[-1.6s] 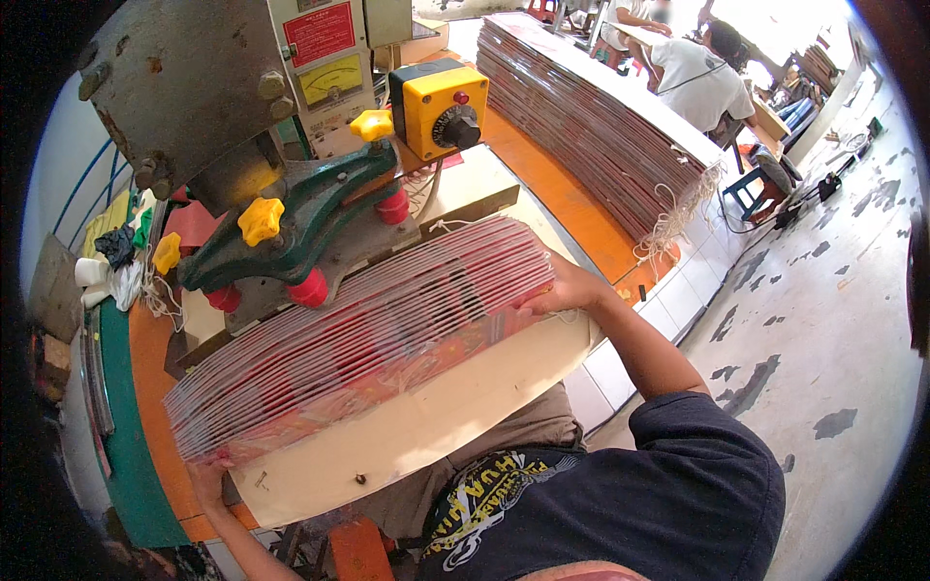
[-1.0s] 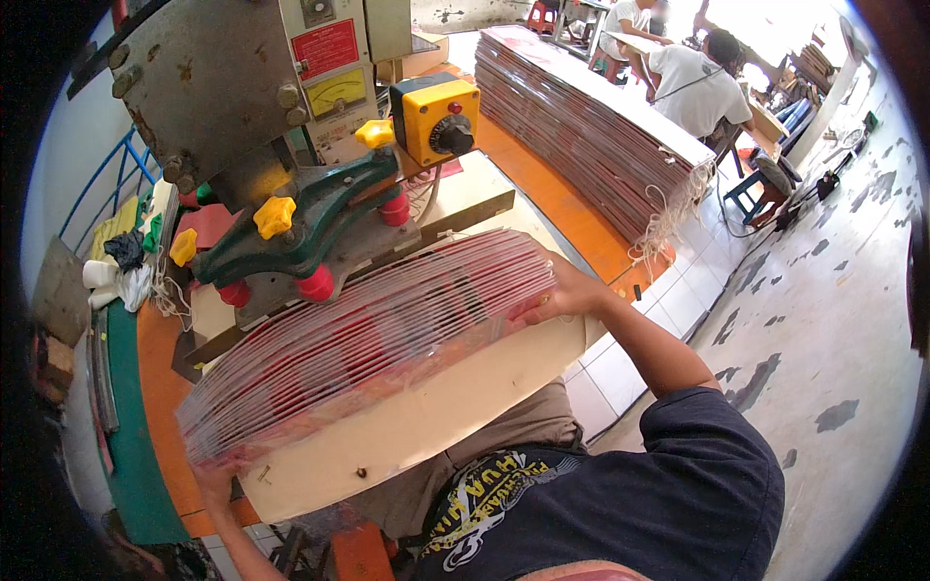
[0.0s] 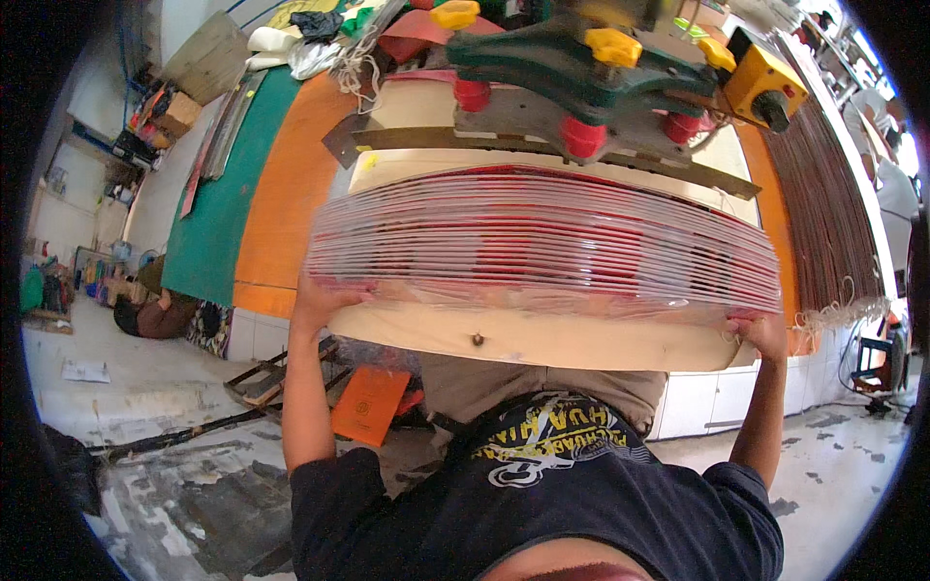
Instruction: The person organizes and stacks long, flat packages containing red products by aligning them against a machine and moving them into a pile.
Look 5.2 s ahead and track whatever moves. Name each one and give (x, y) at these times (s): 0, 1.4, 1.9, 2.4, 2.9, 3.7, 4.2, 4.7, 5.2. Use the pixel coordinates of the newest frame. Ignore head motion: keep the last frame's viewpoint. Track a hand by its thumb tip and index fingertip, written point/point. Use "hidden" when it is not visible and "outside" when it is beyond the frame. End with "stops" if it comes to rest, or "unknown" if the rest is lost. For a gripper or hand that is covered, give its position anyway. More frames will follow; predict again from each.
stack of long red packages: (541, 241) (575, 245) (590, 244) (593, 247) (575, 248) (558, 248) (577, 249) (605, 246) (610, 249)
left hand: (371, 298)/(348, 243) (342, 292)/(327, 248) (321, 236)/(338, 230) (321, 229)/(338, 229) (324, 238)/(342, 239) (392, 214)/(392, 171) (387, 215)/(389, 173) (385, 206)/(388, 164) (370, 198)/(378, 155)
right hand: (727, 331)/(739, 287) (720, 330)/(736, 263) (775, 244)/(748, 236) (775, 239)/(782, 226) (718, 264)/(728, 211) (723, 266)/(726, 213) (717, 265)/(728, 209) (745, 241)/(748, 194) (755, 242)/(759, 205)

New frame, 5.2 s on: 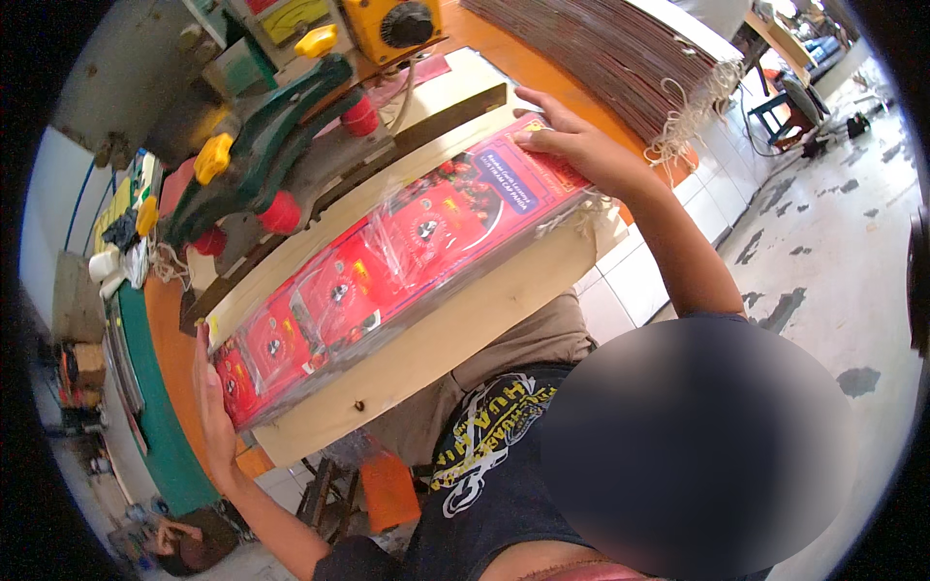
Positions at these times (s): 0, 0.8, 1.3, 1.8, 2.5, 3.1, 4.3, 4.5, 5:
stack of long red packages: (385, 267) (384, 270) (380, 270) (380, 274) (370, 278) (382, 292) (378, 258) (375, 259) (371, 253)
left hand: (214, 368)/(203, 329) (187, 389)/(195, 364) (195, 380)/(224, 364) (204, 384)/(229, 376) (191, 383)/(219, 369) (210, 394)/(229, 378) (278, 417)/(250, 394) (265, 408)/(239, 391) (213, 440)/(218, 399)
right hand: (525, 137)/(517, 97) (551, 119)/(547, 111) (536, 134)/(536, 156) (526, 164)/(534, 182) (525, 141)/(521, 175) (541, 194)/(520, 196) (565, 225)/(543, 140) (550, 230)/(532, 135) (590, 228)/(575, 109)

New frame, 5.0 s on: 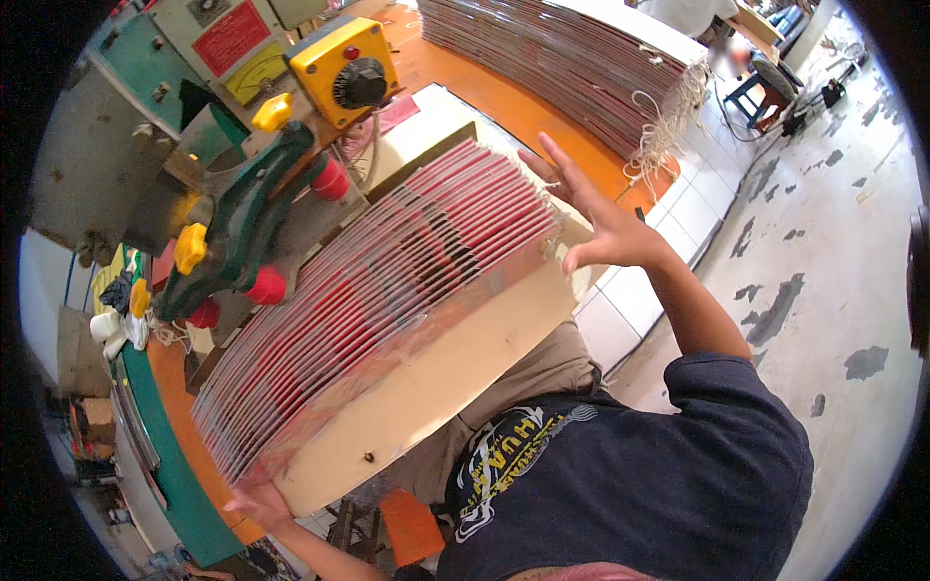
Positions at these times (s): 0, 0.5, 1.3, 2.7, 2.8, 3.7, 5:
stack of long red packages: (363, 302) (368, 296) (367, 305) (380, 290) stops
left hand: (230, 496)/(230, 456) (200, 472)/(205, 440) (210, 502)/(214, 465) (216, 479)/(216, 466) (215, 481)/(216, 468) (214, 483)/(214, 461) (219, 486)/(217, 472)
right hand: (571, 266)/(545, 138) (566, 143)/(492, 153) (603, 197)/(576, 180) (600, 229)/(569, 206) (599, 234)/(569, 207) (591, 259)/(575, 222) (592, 261)/(571, 216)

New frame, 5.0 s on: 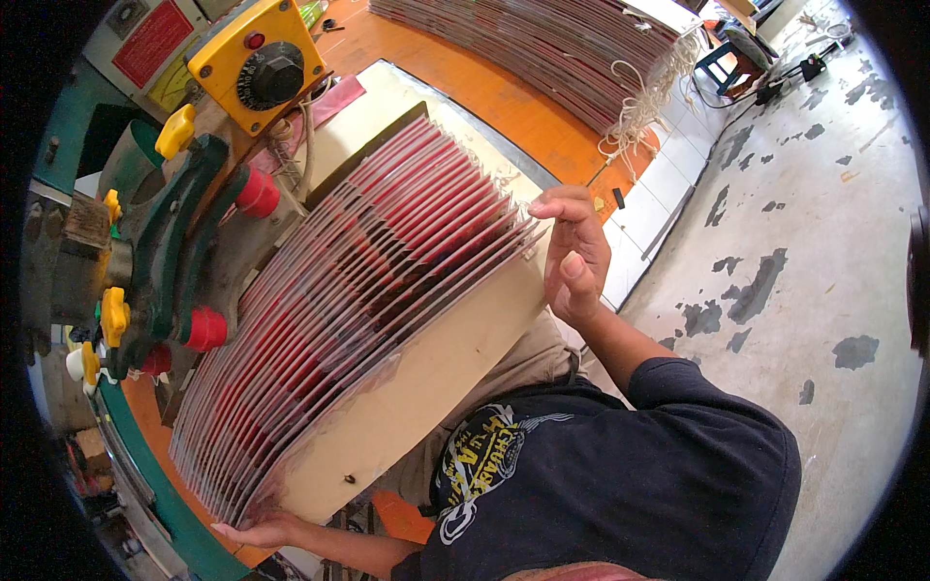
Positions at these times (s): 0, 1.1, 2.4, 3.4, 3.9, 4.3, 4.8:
stack of long red packages: (334, 305) (332, 313) (329, 318) (329, 317) (332, 316) (284, 303) (284, 303)
smaller bundle of long red packages: hidden hidden hidden hidden hidden (340, 366) (303, 418)
left hand: (214, 525)/(210, 507) (214, 525)/(213, 507) (215, 526)/(213, 511) (215, 527)/(212, 512) (217, 525)/(212, 504) (221, 530)/(204, 492) (235, 539)/(216, 501)
right hand: (568, 262)/(540, 207) (576, 245)/(525, 194) (561, 214)/(497, 167) (564, 192)/(505, 165) (567, 188)/(503, 162) (515, 276)/(491, 187) (533, 275)/(503, 186)

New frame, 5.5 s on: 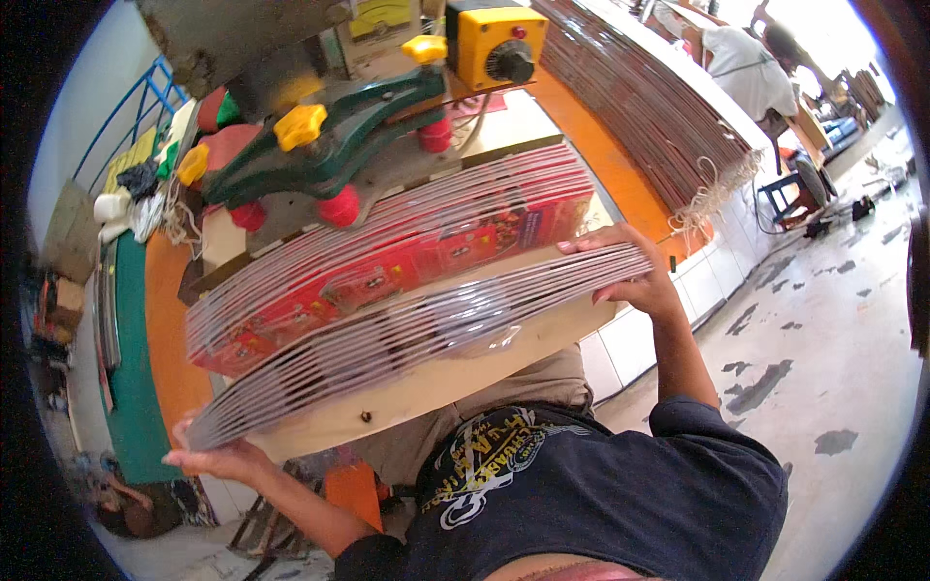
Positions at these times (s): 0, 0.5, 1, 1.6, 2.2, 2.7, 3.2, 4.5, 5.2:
smaller bundle of long red packages: (414, 337) (407, 334) (345, 395) (266, 416) (178, 464) (163, 460) (162, 463) (172, 451) (165, 444)
left hand: (169, 455)/(194, 420) (243, 430)/(222, 408) (204, 438)/(196, 415) (155, 490)/(150, 490) (205, 490)/(198, 482) (179, 466)/(174, 461) (178, 466)/(178, 477) (181, 463)/(174, 470) (179, 420)/(149, 412)
right hand: (593, 306)/(585, 243) (585, 316)/(573, 252) (585, 323)/(568, 272) (383, 385)/(379, 372) (219, 437)/(231, 434) (189, 424)/(211, 431) (204, 442)/(208, 407) (269, 494)/(237, 448) (605, 240)/(605, 218)

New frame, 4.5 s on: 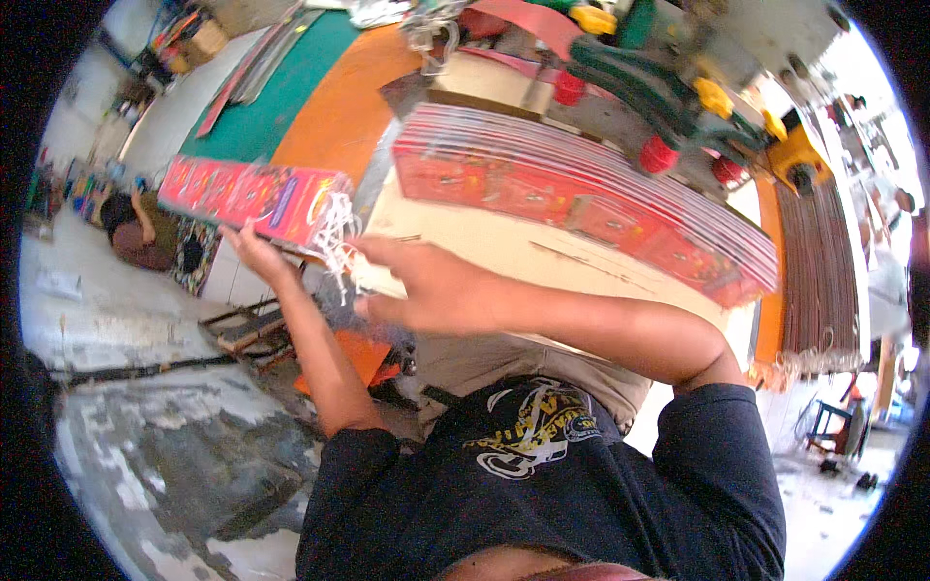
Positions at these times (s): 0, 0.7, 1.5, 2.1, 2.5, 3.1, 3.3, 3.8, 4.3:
stack of long red packages: (596, 192) (596, 192) (598, 209) (603, 210) (596, 206) stops
left hand: (249, 218)/(228, 220) (331, 174)/(296, 143) (348, 159)/(342, 151) (357, 157)/(344, 149) (349, 165)/(343, 158) (355, 159)/(353, 152) (361, 161)/(357, 150) (355, 170)/(354, 160) (351, 168)/(356, 157)
right hand: (367, 308)/(360, 245) (760, 323)/(767, 310) (772, 314)/(770, 308) (743, 342)/(747, 340) (761, 332)/(764, 330) (765, 315)/(769, 304) (763, 313)/(768, 299) (759, 313)/(766, 298) (755, 313)/(767, 305)

